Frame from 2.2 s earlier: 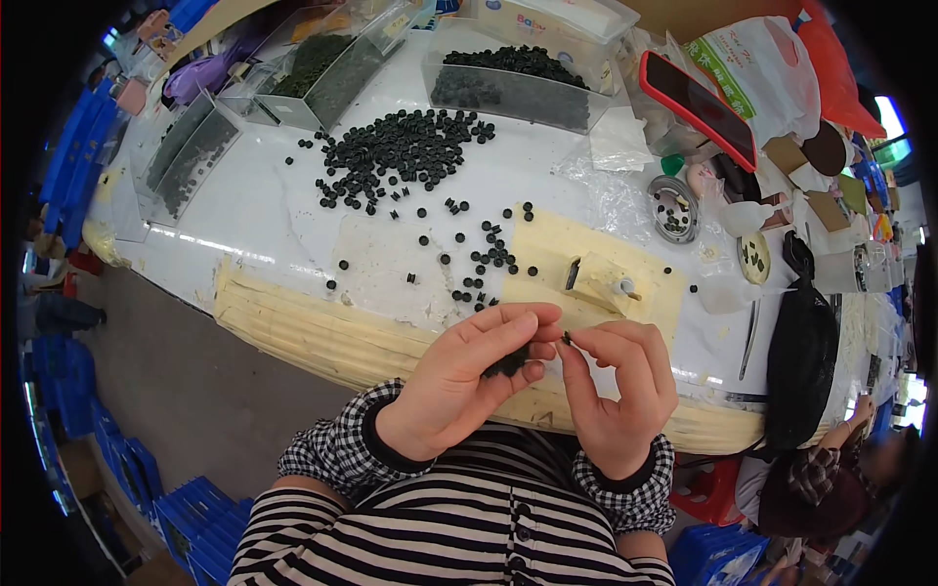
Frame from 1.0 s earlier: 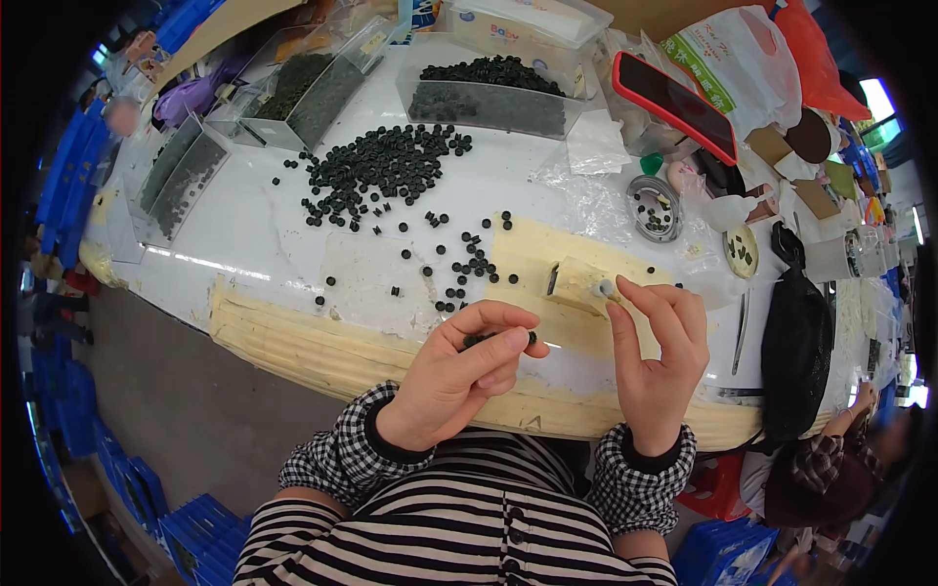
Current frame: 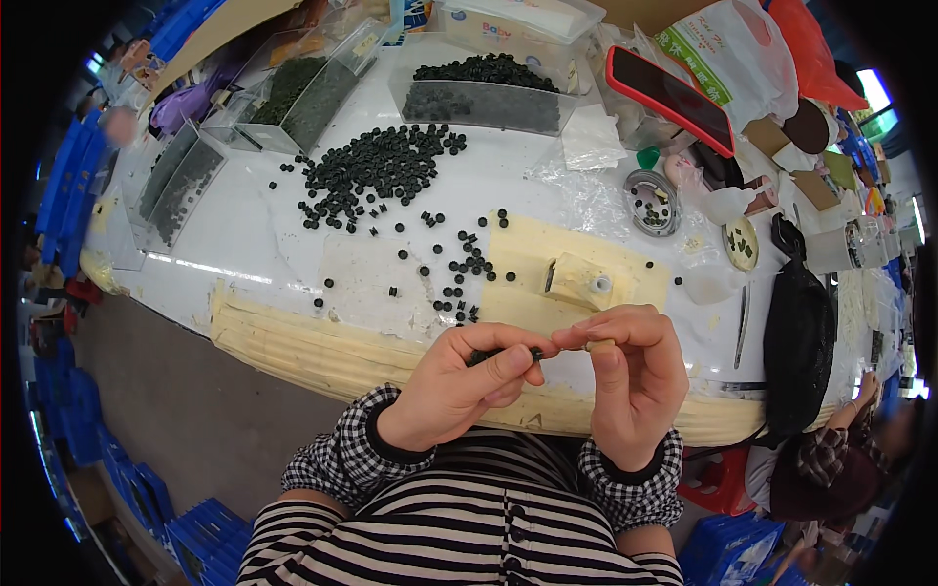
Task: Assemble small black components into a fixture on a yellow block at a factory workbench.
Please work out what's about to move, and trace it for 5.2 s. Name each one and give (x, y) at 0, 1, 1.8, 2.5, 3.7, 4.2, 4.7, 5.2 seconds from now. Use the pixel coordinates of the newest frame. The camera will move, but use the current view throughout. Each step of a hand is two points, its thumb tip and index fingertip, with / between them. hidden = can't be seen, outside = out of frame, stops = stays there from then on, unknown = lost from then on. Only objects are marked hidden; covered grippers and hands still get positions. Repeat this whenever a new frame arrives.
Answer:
needle applicator with tan handle: (591, 346) (618, 281) (614, 272) stops
handful of small black parts: (482, 356) (474, 346) (477, 354) (463, 356) stops
left hand: (518, 348)/(546, 345) (515, 335)/(536, 336) (535, 360)/(545, 337) (525, 350)/(530, 326) stops
right hand: (592, 347)/(594, 332) (627, 289)/(641, 268) (552, 359)/(563, 338) (546, 370)/(546, 335) stops

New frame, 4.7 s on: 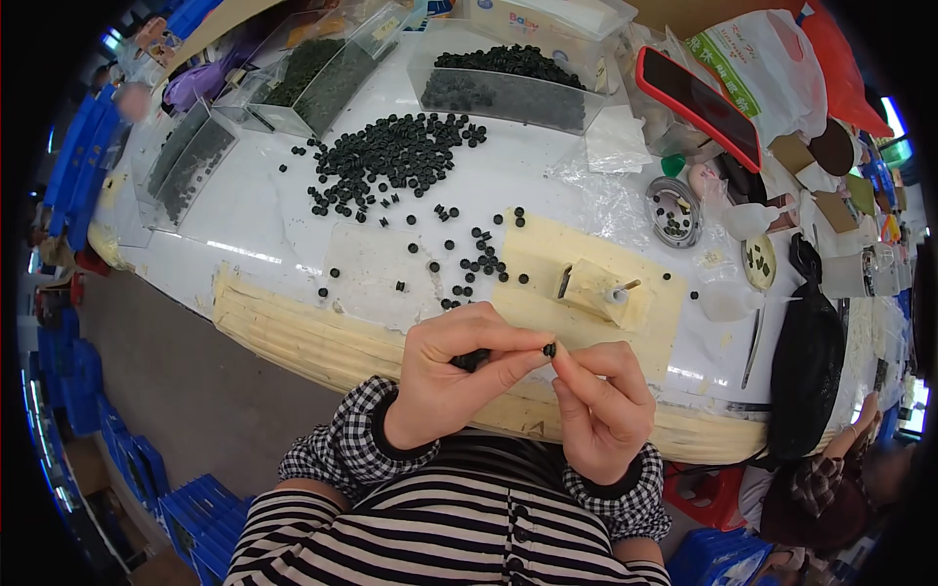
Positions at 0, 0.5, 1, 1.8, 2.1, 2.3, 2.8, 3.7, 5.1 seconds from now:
small black wheel assembly: (550, 350) (550, 348) (550, 349) (547, 353) (549, 356) (548, 357) (549, 358) (546, 354) (563, 364)

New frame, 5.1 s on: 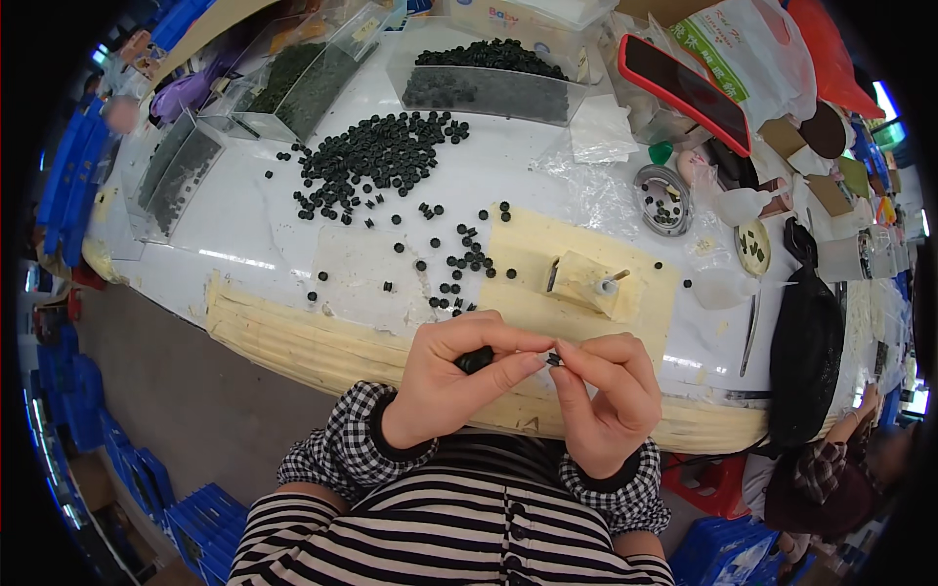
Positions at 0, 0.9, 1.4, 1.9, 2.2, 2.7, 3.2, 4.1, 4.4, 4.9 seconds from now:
needle applicator with tan handle: (620, 274) (620, 274) (620, 274) (620, 274) (620, 274) (620, 355) (594, 354) (623, 288) stops
small black wheel assembly: (554, 359) (550, 363) (545, 364) (543, 363) (537, 358) (539, 358) (533, 356) (524, 351) (526, 353) (531, 358)
handful of small black parts: (473, 359) (464, 381) (470, 387) (468, 388) (464, 385) (463, 388) (459, 380) (452, 367) (454, 366) (459, 371)
right hand: (551, 370)/(563, 344) (551, 366)/(555, 340) (546, 369)/(548, 340) (568, 364)/(574, 332) (636, 293)/(647, 266) (620, 350)/(631, 335) (588, 351)/(602, 336) (583, 352)/(602, 324) (571, 364)/(582, 350) (673, 320)/(681, 295)

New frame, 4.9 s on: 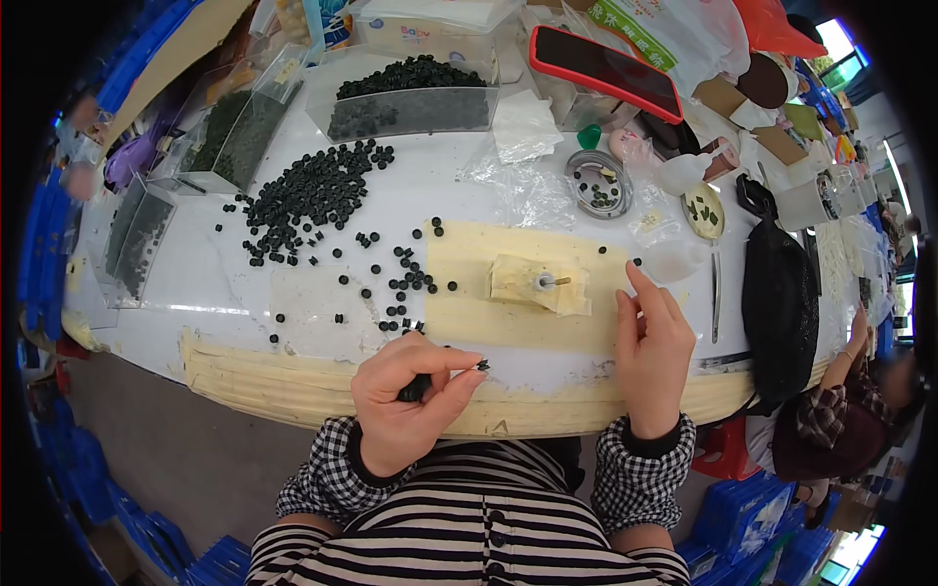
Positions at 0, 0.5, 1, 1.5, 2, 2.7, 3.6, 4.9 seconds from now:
small black wheel: (638, 262) (628, 281) (585, 336) (582, 341) (582, 344) (583, 347) (584, 348) (610, 337)
right hand: (627, 300)/(631, 274) (635, 298)/(636, 276) (586, 349)/(582, 322) (582, 353)/(579, 329) (582, 355)/(579, 333) (578, 358)/(589, 343) (577, 360)/(592, 346) (594, 342)/(621, 341)

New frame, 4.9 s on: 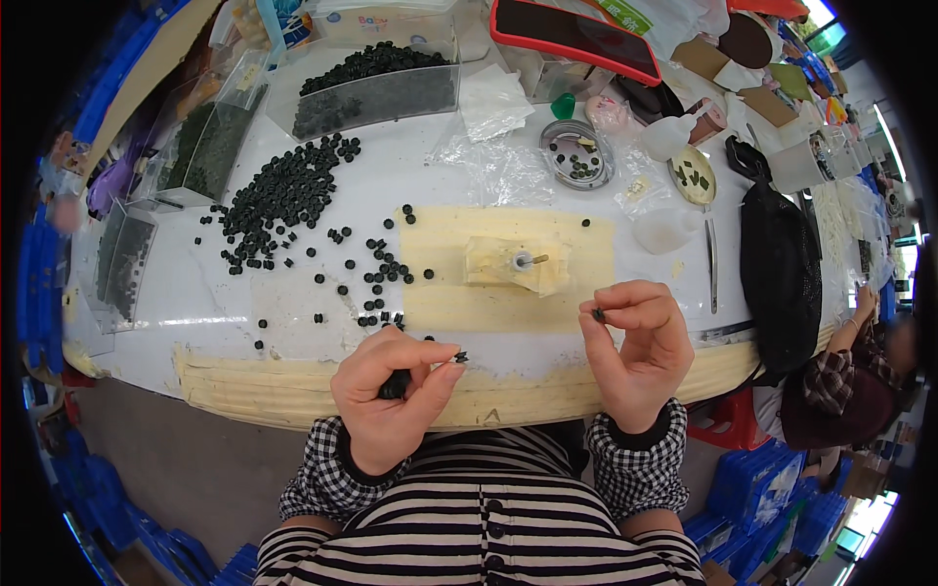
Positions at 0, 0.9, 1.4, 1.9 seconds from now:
right hand: (583, 321)/(611, 319) (588, 329)/(600, 302) (587, 331)/(614, 283) (588, 331)/(612, 281)

